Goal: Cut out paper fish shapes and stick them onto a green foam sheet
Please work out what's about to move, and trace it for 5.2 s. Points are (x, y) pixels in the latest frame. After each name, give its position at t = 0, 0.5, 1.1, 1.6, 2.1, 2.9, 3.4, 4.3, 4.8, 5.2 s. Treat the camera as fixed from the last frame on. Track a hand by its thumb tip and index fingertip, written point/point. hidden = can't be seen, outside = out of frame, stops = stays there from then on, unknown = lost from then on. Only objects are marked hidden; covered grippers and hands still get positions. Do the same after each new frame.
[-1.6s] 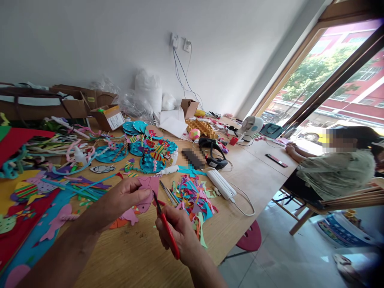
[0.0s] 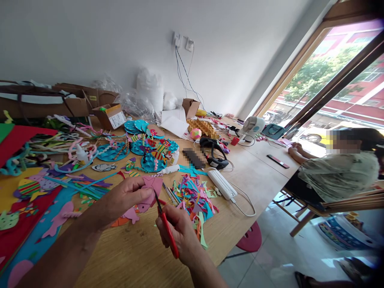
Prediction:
red-handled scissors: (166, 224) (165, 223) (165, 224) (165, 224) (165, 225) (167, 231) (169, 234) (169, 233) (169, 231) (169, 227)
pink paper fish: (148, 194) (149, 196) (149, 197) (149, 197) (148, 200) (144, 206) (143, 210) (142, 209) (142, 209) (151, 201)
left hand: (153, 189)/(152, 198) (154, 189)/(156, 194) (154, 191)/(156, 197) (154, 191)/(157, 196) (152, 189)/(155, 195) (152, 194)/(157, 201) (151, 202)/(160, 207) (152, 198)/(160, 206) (155, 196)/(156, 206) (157, 189)/(155, 194)
right hand: (150, 218)/(163, 232) (151, 216)/(162, 231) (151, 217)/(161, 230) (149, 221)/(162, 233) (150, 219)/(160, 231) (151, 225)/(166, 239) (154, 229)/(169, 238) (154, 229)/(168, 237) (155, 228)/(172, 235) (155, 217)/(163, 232)

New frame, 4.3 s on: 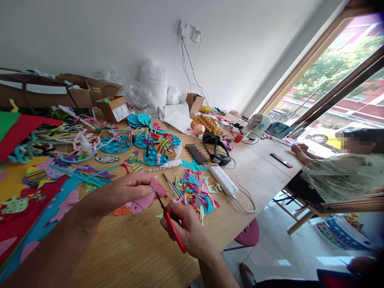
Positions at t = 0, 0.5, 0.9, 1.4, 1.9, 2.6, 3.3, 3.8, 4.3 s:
pink paper fish: (146, 199) (146, 199) (154, 192) (161, 188) (165, 190) (163, 188) (169, 192) stops
left hand: (155, 189)/(163, 198) (158, 188)/(160, 197) (160, 181)/(158, 186) (165, 178)/(160, 183) (166, 182)/(163, 185) (169, 180)/(162, 182) (172, 183)/(165, 190) stops
right hand: (157, 219)/(171, 227) (157, 218)/(174, 226) (158, 208)/(166, 222) (165, 202)/(161, 219) (164, 202)/(158, 218) (165, 200)/(160, 218) (167, 201)/(151, 209) (168, 200)/(153, 211) (167, 200)/(159, 214)

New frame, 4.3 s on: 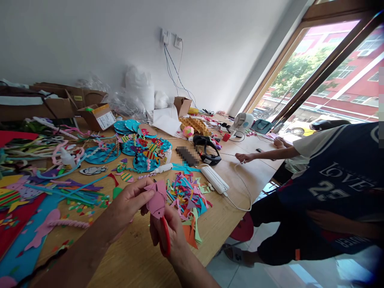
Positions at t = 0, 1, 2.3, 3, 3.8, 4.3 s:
red-handled scissors: (165, 232) (173, 217) (177, 182) (169, 182) (149, 216) (150, 214)
pink paper fish: (157, 201) (160, 208) (151, 177) (137, 175) (120, 173) (121, 174)
left hand: (158, 191)/(154, 200) (164, 196)/(158, 202) (151, 178)/(152, 180) (140, 176)/(140, 185) stops
right hand: (154, 208)/(149, 223) (168, 206)/(159, 222) (162, 176)/(167, 178) (151, 181)/(157, 179) (132, 205)/(140, 220) (137, 206)/(142, 218)

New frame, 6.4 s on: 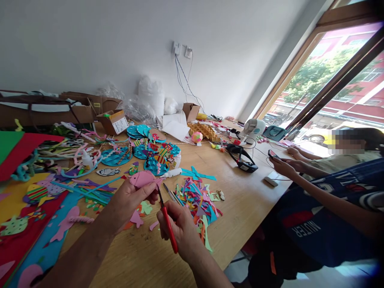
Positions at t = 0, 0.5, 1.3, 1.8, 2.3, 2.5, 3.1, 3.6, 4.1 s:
pink paper fish: (143, 179) (145, 181) (146, 187) (149, 202) stops
left hand: (157, 184)/(157, 193) (159, 184)/(160, 194) (159, 186)/(157, 183) (163, 189)/(158, 194) (163, 190)/(157, 196) (161, 189)/(159, 194) stops

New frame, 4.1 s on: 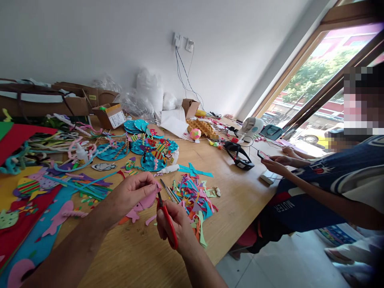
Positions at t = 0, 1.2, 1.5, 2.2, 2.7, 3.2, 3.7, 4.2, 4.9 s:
red-handled scissors: (166, 216) (170, 224) (171, 227) (172, 229) (188, 212) (161, 195) (151, 207) (145, 220) (143, 223)
pink paper fish: (146, 200) (147, 207) (146, 211) (144, 214) (150, 207) (133, 204) (129, 211) (125, 213) (125, 213)
left hand: (160, 185)/(157, 191) (162, 195)/(156, 200) (162, 198)/(155, 204) (161, 202)/(155, 208) (165, 201)/(160, 204) (144, 197)/(144, 197) (126, 210)/(133, 208) outside unknown
right hand: (153, 207)/(161, 225) (157, 212)/(163, 227) (156, 217)/(165, 230) (158, 223)/(167, 236) (176, 208)/(178, 213) (148, 201)/(154, 195) (148, 206)/(152, 207) (134, 220)/(144, 220) (130, 224)/(142, 225)

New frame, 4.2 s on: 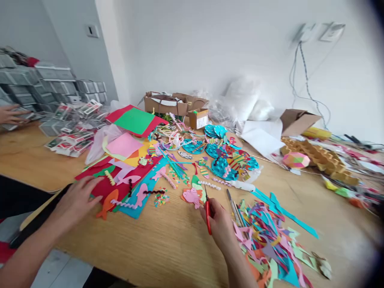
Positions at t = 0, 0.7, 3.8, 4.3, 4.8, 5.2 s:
red-handled scissors: (208, 212) (205, 213) (210, 241) (210, 241) (214, 248) (214, 248)
left hand: (100, 190)/(104, 180) (71, 200)/(80, 186) unknown
right hand: (200, 206)/(206, 212) (197, 206)/(204, 214) (213, 251)/(210, 249) (214, 247)/(212, 245) (251, 241)/(246, 238) (244, 224)/(241, 224)

